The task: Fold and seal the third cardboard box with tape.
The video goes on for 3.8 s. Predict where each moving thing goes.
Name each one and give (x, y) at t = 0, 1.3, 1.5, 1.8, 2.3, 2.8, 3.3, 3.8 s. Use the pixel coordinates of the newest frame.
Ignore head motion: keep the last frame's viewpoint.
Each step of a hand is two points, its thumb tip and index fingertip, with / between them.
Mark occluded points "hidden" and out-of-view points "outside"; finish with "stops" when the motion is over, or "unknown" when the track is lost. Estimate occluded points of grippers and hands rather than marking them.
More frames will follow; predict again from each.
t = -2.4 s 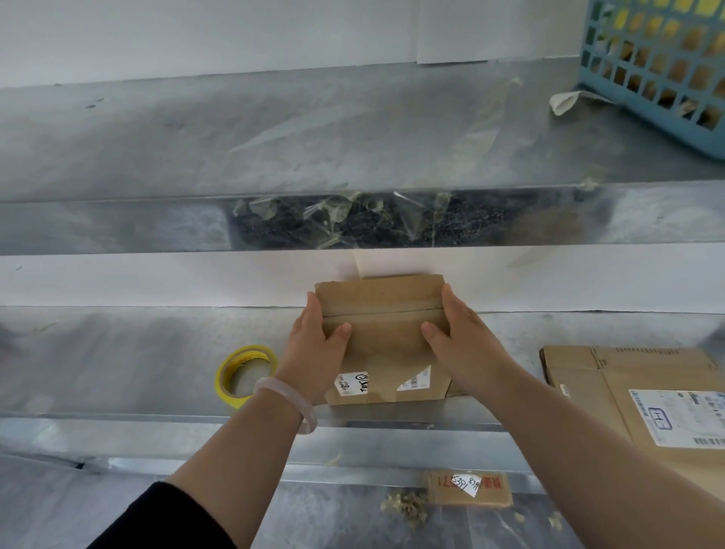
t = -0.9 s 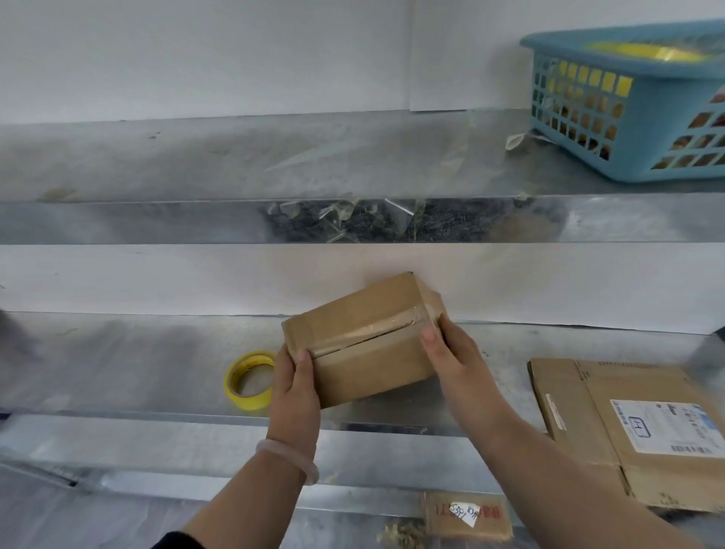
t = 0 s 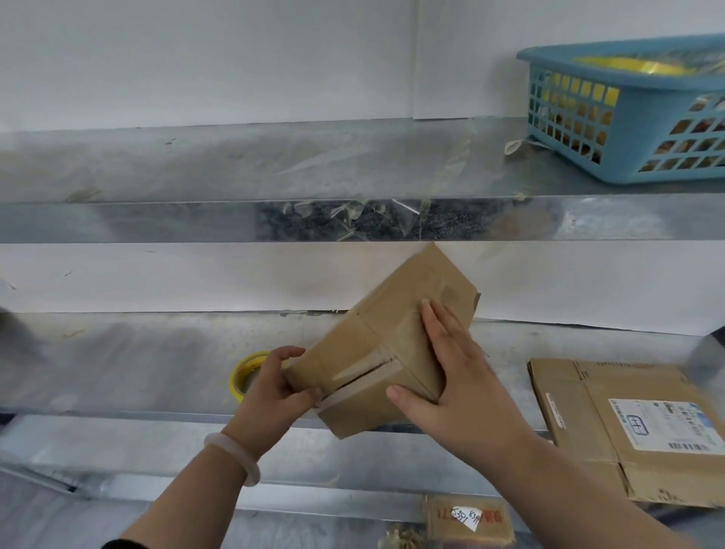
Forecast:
yellow tape roll: (252, 376) (274, 338) (284, 313) (294, 316) (289, 334) (293, 348) (285, 353) (286, 366)
left hand: (327, 395)/(309, 359) (277, 364)/(281, 358) (292, 346)/(296, 331) (303, 347)/(309, 328) (316, 336)/(292, 343) (310, 345)/(308, 342) (309, 353)/(316, 324) (304, 362)/(314, 345)
right hand: (388, 387)/(427, 293) (342, 360)/(337, 313) (321, 339)/(327, 289) (341, 321)/(339, 317) (373, 314)/(366, 323) (379, 317)/(381, 326) (421, 331)/(427, 335) (449, 361)/(450, 367)

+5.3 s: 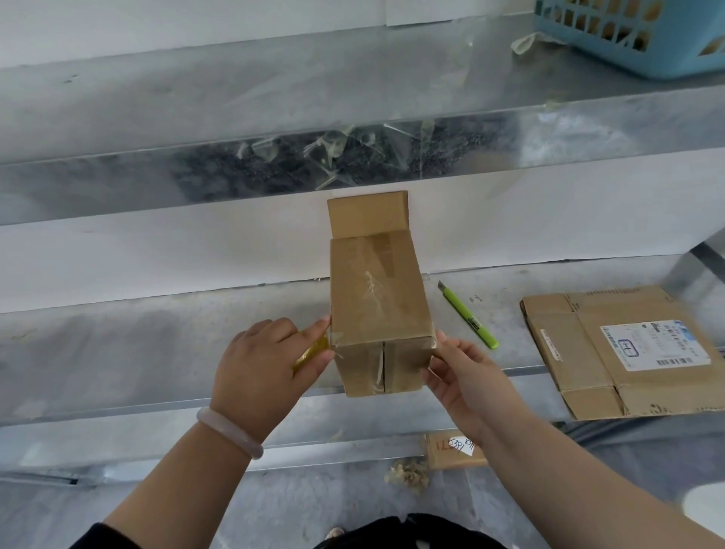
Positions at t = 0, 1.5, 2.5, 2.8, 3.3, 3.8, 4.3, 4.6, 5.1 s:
yellow tape roll: (310, 353) (307, 350) (275, 348) (281, 359) (292, 362) (293, 368) (282, 367) stops
green utility knife: (469, 316) (469, 316) (469, 316) (469, 316) (469, 316) (456, 322) (299, 365) (298, 355) (303, 357)
left hand: (330, 348)/(323, 321) (331, 346)/(329, 319) (305, 357)/(301, 326) (307, 352)/(315, 338) (312, 348)/(320, 353) (312, 352)/(322, 356) (312, 352)/(314, 346) (308, 351)/(315, 352) (312, 346)/(314, 347)
right hand: (433, 335)/(440, 345) (352, 338)/(340, 307) (348, 339)/(337, 307) (347, 339)/(338, 306) (475, 284)/(473, 269) (464, 342)/(471, 325) (330, 417)/(304, 354) (329, 402)/(312, 340) (336, 407)/(323, 352)

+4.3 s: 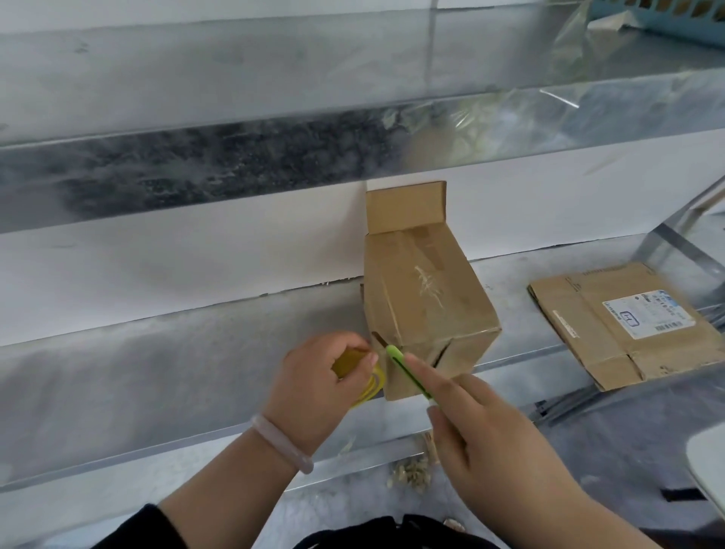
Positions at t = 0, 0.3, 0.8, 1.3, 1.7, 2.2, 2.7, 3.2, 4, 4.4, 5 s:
brown cardboard box: (426, 294) (426, 294) (426, 294) (426, 294) (426, 294) (426, 294) (426, 294) (426, 294) (435, 283) (431, 282) (436, 278)
yellow tape roll: (359, 375) (361, 377) (362, 374) (372, 378) (366, 372) (297, 337) (279, 357) (277, 362) stops
green utility knife: (406, 367) (396, 357) (397, 358) (394, 354) (401, 356) (550, 304) (493, 290) (500, 300) (515, 321) stops
left hand: (375, 356)/(373, 349) (373, 355)/(375, 355) (373, 350)/(372, 350) (383, 357)/(380, 364) (382, 357)/(375, 365) (310, 331)/(306, 335) (312, 371)/(308, 371) (429, 365)/(389, 318) (410, 325)/(381, 300) (393, 331)/(372, 303) (451, 321)/(395, 277)
right hand: (426, 421)/(394, 356) (414, 405)/(397, 340) (419, 410)/(416, 351) (421, 406)/(412, 336) (425, 396)/(403, 341) (557, 332)/(554, 288) (510, 327)/(494, 280) (528, 315)/(517, 275) (501, 312)/(478, 284) (499, 318)/(477, 292) (463, 319)/(461, 289)

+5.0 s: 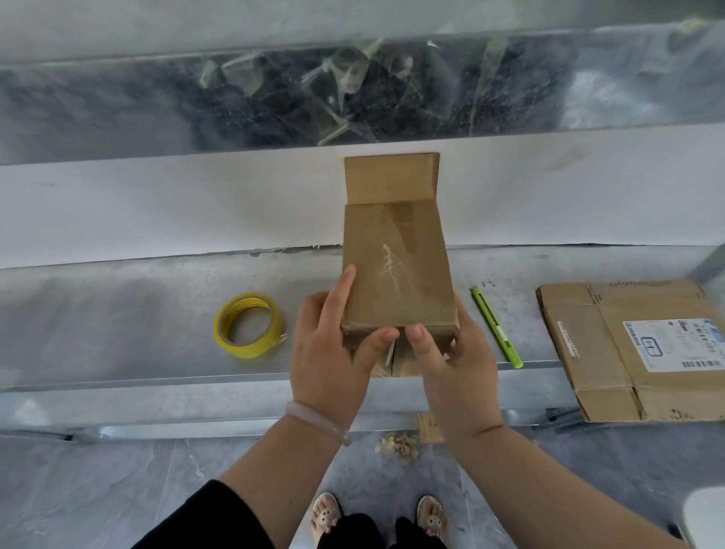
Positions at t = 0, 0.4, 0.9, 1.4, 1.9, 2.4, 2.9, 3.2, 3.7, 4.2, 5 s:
brown cardboard box: (398, 269) (397, 268) (399, 268) (397, 269) (388, 305) (383, 303) (401, 273) (383, 294) (380, 283) stops
yellow tape roll: (249, 325) (249, 325) (249, 325) (249, 325) (249, 325) (249, 325) (249, 325) (249, 325) (249, 325) (238, 318) (255, 272)
left hand: (394, 321)/(347, 262) (367, 313)/(337, 271) (365, 310)/(344, 275) (352, 315)/(332, 269) (356, 305)/(324, 248) (288, 331)/(307, 313) (376, 354)/(288, 265) (375, 365)/(318, 281) (296, 348)/(295, 287) (234, 339)/(244, 333) (260, 303)/(267, 282)
right hand: (407, 321)/(431, 284) (435, 314)/(434, 282) (453, 309)/(436, 282) (460, 322)/(442, 292) (436, 311)/(456, 243) (530, 336)/(507, 314) (433, 339)/(460, 275) (419, 341)/(430, 274) (410, 317)/(399, 281) (358, 332)/(363, 276) (301, 288)/(304, 269)

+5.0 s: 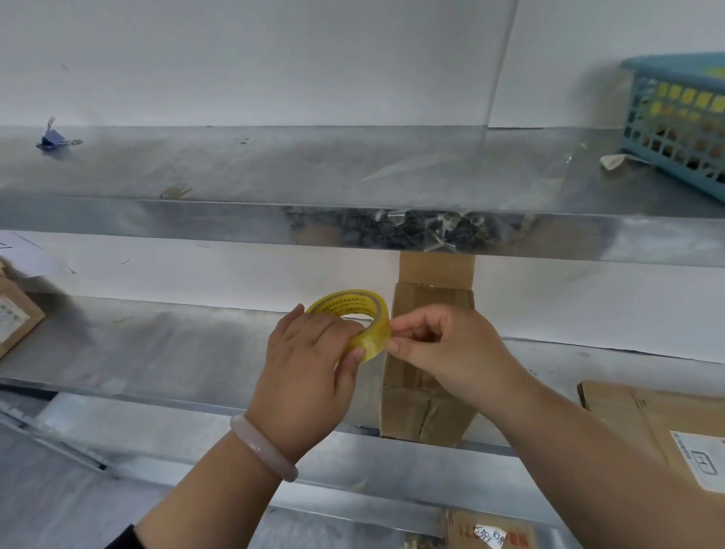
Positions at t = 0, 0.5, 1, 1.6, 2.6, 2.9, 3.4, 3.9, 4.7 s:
yellow tape roll: (350, 324) (378, 345) (396, 363) (364, 383) (365, 387) (348, 378) (340, 391) (352, 387) (363, 386)
left hand: (355, 344)/(358, 332) (397, 365)/(393, 350) (430, 379)/(399, 359) (365, 378)/(369, 368) (373, 395)/(373, 373) (373, 389)/(344, 375) (361, 394)/(345, 377) (377, 389)/(370, 371) (387, 387)/(380, 370)
right hand: (383, 339)/(386, 326) (418, 357)/(425, 358) (455, 362)/(461, 368) (471, 355)/(468, 360) (543, 389)/(537, 389) (542, 387)/(536, 387) (560, 391)/(553, 391) (565, 401)/(558, 401) (480, 410)/(490, 412)

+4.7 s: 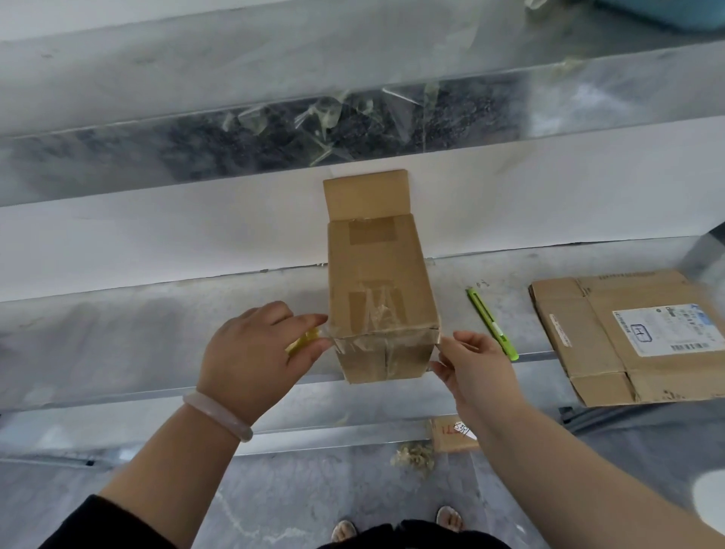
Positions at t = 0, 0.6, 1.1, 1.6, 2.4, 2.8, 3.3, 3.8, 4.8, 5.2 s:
yellow tape roll: (304, 340) (301, 336) (303, 334) (302, 332) (283, 336) (273, 336) (278, 340) (294, 345) (282, 358) (276, 358)
green utility knife: (493, 324) (493, 324) (493, 324) (493, 324) (493, 324) (493, 324) (493, 324) (493, 324) (413, 320) (316, 347)
left hand: (328, 336)/(321, 319) (324, 330)/(323, 314) (323, 329)/(325, 312) (324, 329)/(326, 311) (305, 348)/(300, 312) (289, 348)/(284, 320) (292, 343)/(296, 324) (306, 334)/(318, 338) (291, 339)/(306, 338) (287, 336)/(299, 338)
right hand: (434, 335)/(444, 334) (430, 316)/(425, 282) (430, 323)/(419, 281) (357, 327)/(354, 287) (336, 326)/(330, 296) (334, 328)/(330, 298) (336, 327)/(332, 296) (472, 284)/(472, 251) (426, 356)/(416, 361) (346, 378)/(338, 386)

